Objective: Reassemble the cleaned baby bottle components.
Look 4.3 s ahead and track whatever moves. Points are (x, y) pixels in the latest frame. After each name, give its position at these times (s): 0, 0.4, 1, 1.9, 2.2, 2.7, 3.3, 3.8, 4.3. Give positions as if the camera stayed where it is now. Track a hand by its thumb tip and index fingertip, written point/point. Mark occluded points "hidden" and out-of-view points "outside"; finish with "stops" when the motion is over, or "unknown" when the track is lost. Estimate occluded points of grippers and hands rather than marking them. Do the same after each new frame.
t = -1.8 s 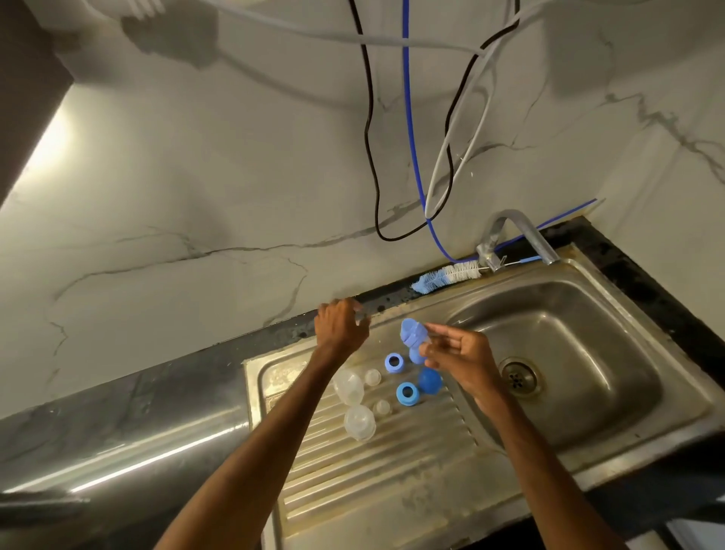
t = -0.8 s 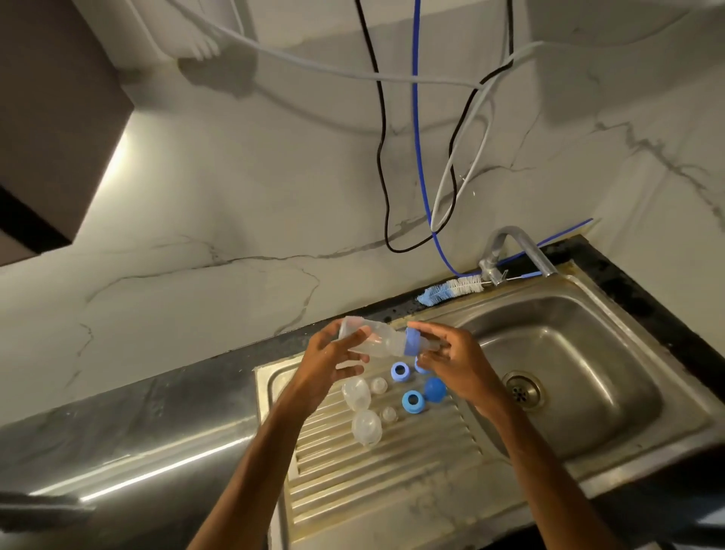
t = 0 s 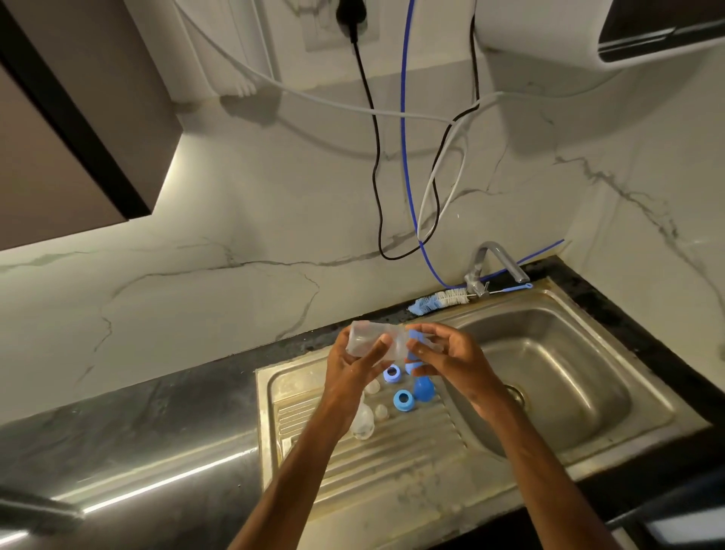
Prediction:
clear baby bottle body: (376, 340) (384, 339) (386, 334) (387, 338) (380, 331) (356, 318) (349, 319) (352, 321) (371, 324)
periwinkle screw ring with teat: (416, 344) (421, 346) (423, 343) (420, 349) (409, 341) (383, 324) (372, 324) (380, 320) (402, 325)
periwinkle bottle cap: hidden hidden hidden hidden hidden (404, 334) (403, 345) (414, 322) (426, 327)
left hand: (386, 341)/(374, 330) (398, 343)/(383, 323) (398, 345)/(385, 321) (394, 355)/(382, 326) (387, 344)/(377, 317) (374, 324)/(355, 307) (369, 313)/(346, 314) (359, 314)/(358, 317) (379, 317)/(379, 321)
right hand: (410, 346)/(409, 330) (421, 324)/(415, 341) (423, 322)/(418, 346) (420, 329)/(409, 353) (412, 331)/(402, 340) (413, 308)/(409, 323) (398, 351)/(403, 333) (414, 317)/(410, 308) (425, 325)/(423, 310)

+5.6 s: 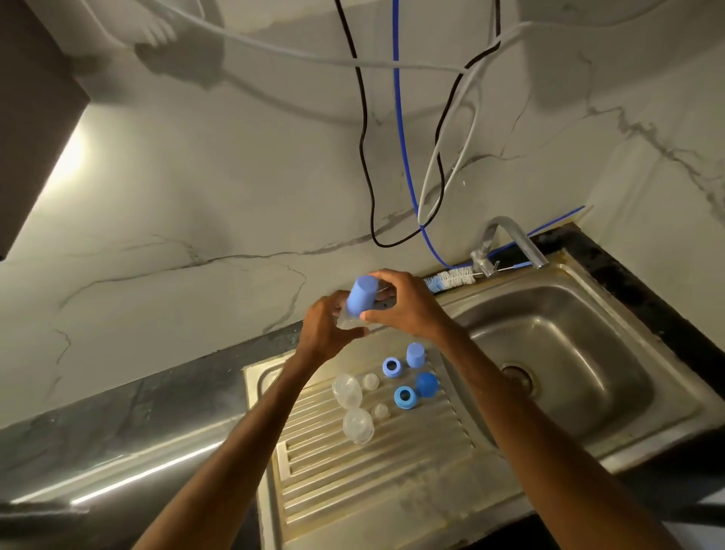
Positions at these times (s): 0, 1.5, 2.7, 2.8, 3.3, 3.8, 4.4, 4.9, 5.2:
clear baby bottle body: (350, 318) (324, 364) stops
periwinkle screw ring with teat: (357, 307) (320, 353) stops
periwinkle bottle cap: (364, 291) (314, 341) stops
periwinkle screw ring: (392, 366) (392, 366) (402, 355) (407, 357) (421, 366) (420, 358) (417, 364) (414, 350) (417, 346)
clear silicone teat: (370, 381) hidden (373, 347) (380, 349) (410, 372) (407, 358) (378, 344) (397, 341) (411, 344)
left hand: (368, 333)/(350, 302) (384, 359)/(377, 349) (377, 351)/(376, 341) (386, 352)/(382, 343) (419, 373)/(422, 367) (402, 360)/(409, 370) (376, 344)/(381, 349) (400, 353)/(394, 343) (413, 357)/(409, 351)
right hand: (362, 315)/(370, 279) (394, 368)/(394, 352) (402, 365)/(403, 343) (405, 369)/(404, 343) (410, 386)/(417, 350) (412, 374)/(422, 347) (414, 366)/(412, 342) (426, 355)/(415, 349) (431, 350)/(415, 342)

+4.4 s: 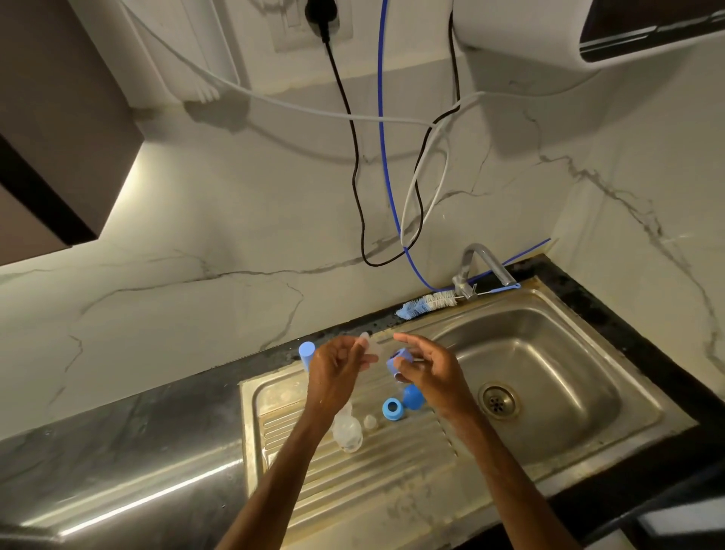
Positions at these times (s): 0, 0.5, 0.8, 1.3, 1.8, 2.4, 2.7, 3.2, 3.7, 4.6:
clear baby bottle body: (343, 413) (343, 413) (343, 413) (343, 413) (343, 413) (343, 413) (343, 413) (343, 413) (343, 413) (340, 367)
periwinkle screw ring: (400, 362) (397, 349) (399, 345) (395, 340) (389, 344) (381, 345) (384, 354) (380, 353) (377, 349) (390, 356)
clear silicone teat: (366, 342) (381, 337) (394, 339) (395, 345) (397, 351) (391, 354) (396, 352) (390, 353) (389, 351) (403, 359)
left hand: (364, 341)/(369, 348) (384, 346)/(379, 338) (395, 350)/(391, 345) (394, 350)/(390, 339) (394, 346)/(387, 328) (386, 341)/(393, 341) (386, 347)/(396, 344) (382, 336)/(389, 345) (359, 339)/(354, 355) (352, 378)/(337, 361)
right hand: (396, 360)/(395, 339) (406, 347)/(397, 347) (410, 342)/(397, 340) (410, 343)/(399, 345) (396, 356)/(399, 351) (399, 362)/(401, 354) (407, 354)/(406, 346) (389, 357)/(394, 346) (386, 355)/(387, 338) (400, 362)/(402, 349)

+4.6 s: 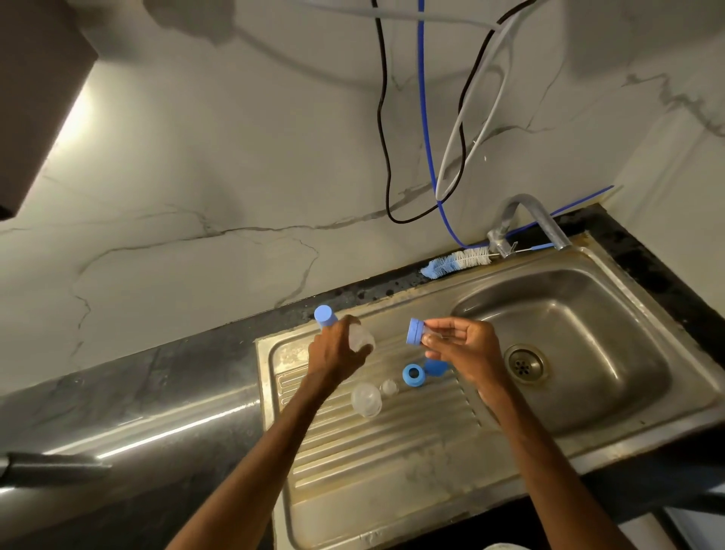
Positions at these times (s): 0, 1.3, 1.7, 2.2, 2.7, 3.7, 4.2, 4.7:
clear baby bottle body: (359, 338) (407, 346) (412, 353) (410, 342) (409, 336) (398, 333) (377, 312) (377, 319)
periwinkle screw ring: (416, 331) (448, 340) (455, 351) (453, 341) (450, 330) (438, 333) (383, 297) (388, 305)
clear silicone teat: (431, 335) (468, 343) hidden hidden hidden hidden (389, 287) (396, 291)
periwinkle bottle cap: (425, 344) (425, 344) (425, 344) (425, 344) (425, 344) (425, 344) (425, 344) (421, 320)
left hand: (372, 348)/(356, 328) (406, 344)/(405, 321) (409, 367)/(409, 329) (408, 355)/(407, 317) (408, 348)/(408, 311) (397, 352)/(400, 308) (401, 315)/(370, 304) (399, 314)/(381, 304)
right hand: (427, 339)/(429, 323) (447, 350)/(447, 324) (454, 331)/(450, 330) (450, 326)/(448, 321) (439, 333)/(438, 317) (436, 322)/(427, 329) (427, 311)/(435, 300) (421, 326)/(422, 311)

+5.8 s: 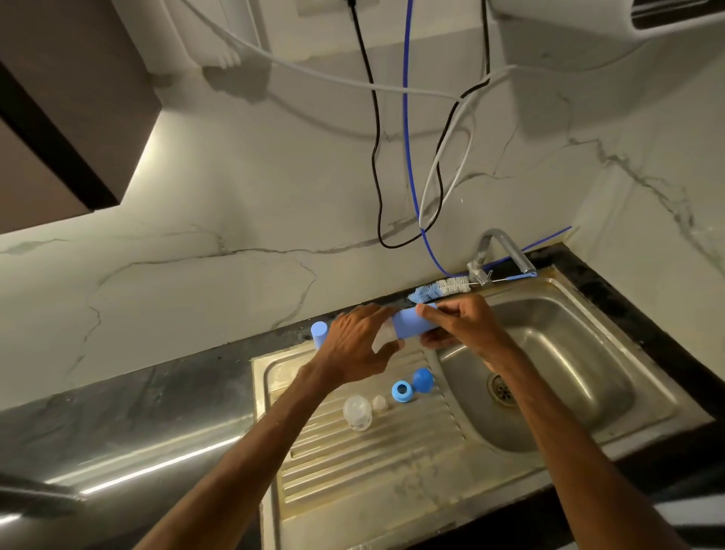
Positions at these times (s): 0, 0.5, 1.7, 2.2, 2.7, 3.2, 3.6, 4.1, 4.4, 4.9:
clear baby bottle body: (384, 333) (375, 331) (362, 343) (364, 343) (364, 343) (364, 343) (364, 343) hidden hidden hidden
periwinkle screw ring: (400, 325) (388, 319) (361, 330) stops
periwinkle bottle cap: (420, 319) (407, 310) (357, 318) stops
bright blue screw ring: (402, 391) (402, 391) (402, 391) (402, 391) (398, 395) (397, 374) (399, 340) (411, 320) (404, 343) (409, 335)
clear silicone teat: (379, 403) (379, 403) (379, 403) (379, 403) (382, 386) (384, 369) (386, 355) (387, 338) (384, 324) (396, 332)
left hand: (398, 344)/(394, 306) (391, 339)/(380, 306) (359, 355)/(358, 353) (374, 359)/(369, 356) (390, 402)/(380, 374) (383, 385)/(382, 368) (381, 350)/(377, 350) (386, 332)/(387, 332) (385, 320)/(385, 327) (395, 332)/(393, 337)
right hand: (422, 311)/(425, 317) (395, 322)/(402, 308) (358, 337)/(359, 319) (374, 343)/(376, 316) (415, 420)/(404, 394) (395, 376)/(392, 361) (394, 346)/(402, 336) (410, 322)/(410, 318) (403, 353)/(408, 336) (404, 349)/(414, 327)

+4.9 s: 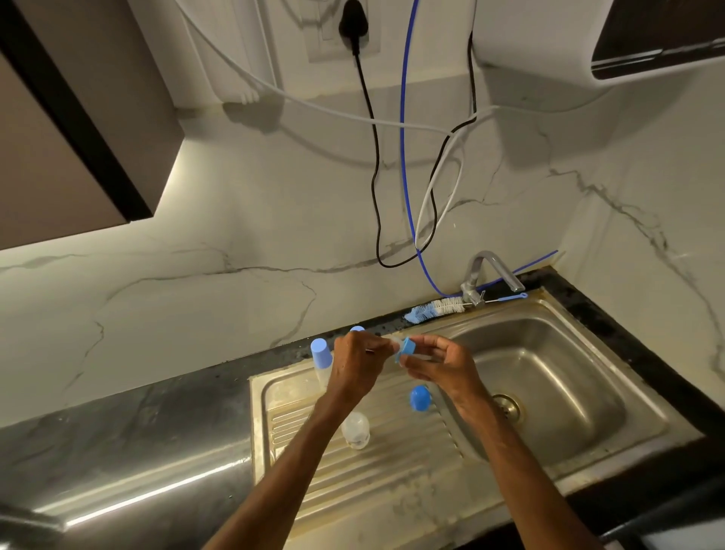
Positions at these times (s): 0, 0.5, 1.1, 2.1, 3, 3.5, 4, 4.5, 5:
bright blue screw ring: (407, 348) (406, 347) (394, 354) (392, 357) (394, 355) (394, 355) (400, 361) (399, 362) (409, 356)
clear silicone teat: (394, 345) (397, 348) (401, 352) (401, 355) (404, 354) (406, 356) (410, 362) (412, 361) (420, 360)
left hand: (393, 345)/(391, 350) (394, 350)/(402, 353) (396, 344)/(393, 341) (394, 352)/(396, 349) (392, 348)/(404, 343) (397, 351)/(398, 346) (400, 357)/(404, 352) (399, 358)/(403, 363) (396, 356)/(393, 366)
right hand: (402, 361)/(411, 340) (401, 359)/(410, 336) (398, 352)/(403, 345) (406, 353)/(405, 352) (412, 355)/(405, 347) (404, 361)/(401, 344) (416, 365)/(414, 353) (409, 368)/(408, 356) (421, 367)/(419, 359)

